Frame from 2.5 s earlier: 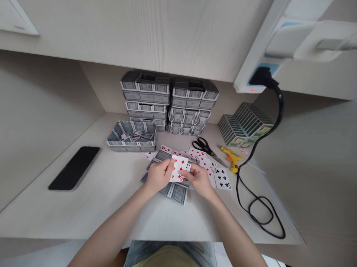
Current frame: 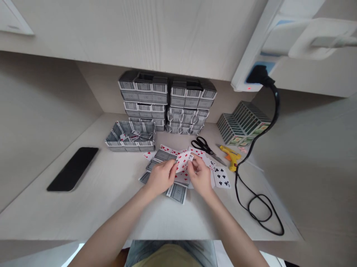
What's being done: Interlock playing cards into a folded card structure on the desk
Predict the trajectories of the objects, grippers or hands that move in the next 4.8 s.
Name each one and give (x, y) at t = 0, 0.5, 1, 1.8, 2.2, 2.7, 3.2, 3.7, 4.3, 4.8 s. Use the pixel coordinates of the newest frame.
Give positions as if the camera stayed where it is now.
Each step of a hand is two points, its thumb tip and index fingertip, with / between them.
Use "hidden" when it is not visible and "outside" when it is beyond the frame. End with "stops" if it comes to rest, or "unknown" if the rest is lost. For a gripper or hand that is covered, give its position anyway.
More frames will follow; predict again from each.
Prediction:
left hand: (176, 167)/(175, 170) (173, 163)/(172, 168) (180, 160)/(177, 162) (179, 165)/(178, 167) (176, 161)/(173, 169) (180, 169)/(184, 165) (181, 168)/(182, 166) (180, 165)/(176, 173) (179, 164)/(175, 173) (175, 157)/(172, 167)
right hand: (189, 163)/(188, 155) (184, 154)/(181, 152) (191, 154)/(189, 151) (187, 160)/(186, 156) (188, 158)/(184, 156) (188, 160)/(185, 159) (187, 162)/(184, 162) (185, 163)/(182, 165) (185, 163)/(184, 166) (188, 157)/(185, 168)

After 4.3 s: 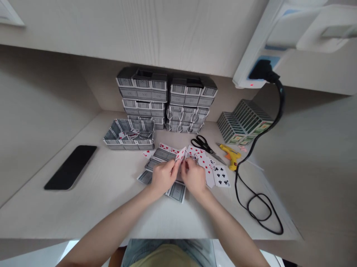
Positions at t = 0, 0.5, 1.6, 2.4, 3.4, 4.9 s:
folded playing cards with six of diamonds face: (181, 156) (176, 157) (178, 164) (179, 166) (178, 172) (177, 166)
left hand: (178, 163)/(174, 172) (174, 156)/(171, 166) (174, 159)/(175, 156) (173, 159)/(173, 158) (171, 162)/(174, 163) (175, 159)/(177, 162)
right hand: (184, 162)/(183, 165) (187, 156)/(184, 167) (185, 159)/(185, 161) (186, 160)/(183, 157) (184, 163)/(183, 164) (180, 161)/(178, 165)

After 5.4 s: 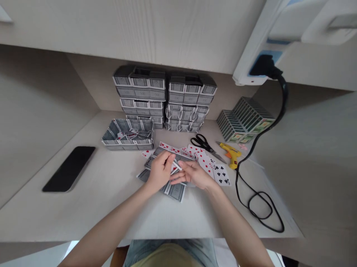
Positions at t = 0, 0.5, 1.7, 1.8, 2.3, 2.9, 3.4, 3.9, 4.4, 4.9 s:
folded playing cards with six of diamonds face: (176, 168) (174, 171) (177, 177) (177, 177) (179, 174) (177, 169) (177, 157) (178, 159) (174, 158) (175, 164)
left hand: (174, 157)/(171, 166) (176, 155)/(172, 164) (179, 159)/(173, 170) (180, 158)/(176, 169) (178, 164)/(173, 175) (175, 154)/(173, 162) (178, 157)/(174, 159) (178, 158)/(177, 158) (172, 154)/(171, 158) (174, 156)/(169, 164)
right hand: (178, 163)/(176, 169) (178, 164)/(177, 173) (181, 163)/(188, 174) (182, 163)/(188, 174) (182, 162)/(185, 172) (184, 158)/(185, 167) (188, 156)/(186, 149) (188, 155)/(189, 154) (180, 159)/(183, 159) (181, 159)/(181, 161)

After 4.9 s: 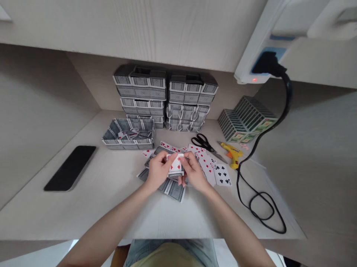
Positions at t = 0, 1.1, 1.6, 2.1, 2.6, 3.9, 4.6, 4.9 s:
folded playing cards with six of diamonds face: (176, 164) (176, 166) (176, 169) (175, 168) (176, 171) (176, 169) (177, 161) (177, 162)
left hand: (175, 156)/(169, 164) (169, 160)/(170, 161) (170, 162)/(172, 163) (168, 160)/(171, 161) (171, 163)/(174, 165) (177, 158)/(182, 158) stops
right hand: (181, 158)/(181, 161) (181, 161)/(180, 159) (182, 161)/(182, 163) (184, 156)/(177, 160) (180, 158)/(173, 171) (180, 162)/(173, 166) (182, 162)/(173, 157) (182, 162)/(172, 158)

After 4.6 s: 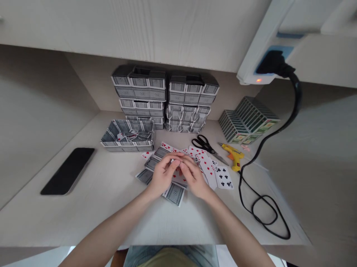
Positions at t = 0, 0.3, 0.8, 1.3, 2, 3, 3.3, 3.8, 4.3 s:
left hand: (179, 162)/(183, 162) (179, 161)/(183, 163) (177, 160)/(183, 160) (177, 159)/(180, 159) (176, 166)/(177, 167) (174, 157)/(171, 168) (176, 159)/(174, 161) (175, 159)/(172, 164) (167, 157)/(170, 148)
right hand: (182, 165)/(173, 160) (182, 165)/(172, 161) (183, 164)/(174, 165) (179, 166)/(171, 165) (178, 166)/(175, 174) (173, 171)/(173, 174) (178, 165)/(178, 165) (179, 166)/(177, 166) (179, 165)/(180, 162)

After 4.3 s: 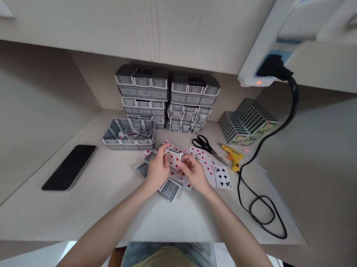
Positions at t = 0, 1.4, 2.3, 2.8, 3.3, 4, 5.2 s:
folded playing cards with six of diamonds face: (174, 158) (185, 160) (185, 157) (184, 159) (183, 161) (185, 160) (181, 157)
left hand: (168, 156)/(171, 147) (176, 165)/(182, 159) (176, 163)/(180, 158) (177, 168)/(181, 171) (178, 171)/(181, 175) (179, 174)/(184, 173) (176, 163)/(182, 149)
right hand: (179, 163)/(180, 161) (189, 158)/(188, 151) (193, 156)/(191, 149) (184, 162)/(187, 150) (183, 164)/(182, 153) (183, 161)/(182, 154) (185, 158)/(184, 153)

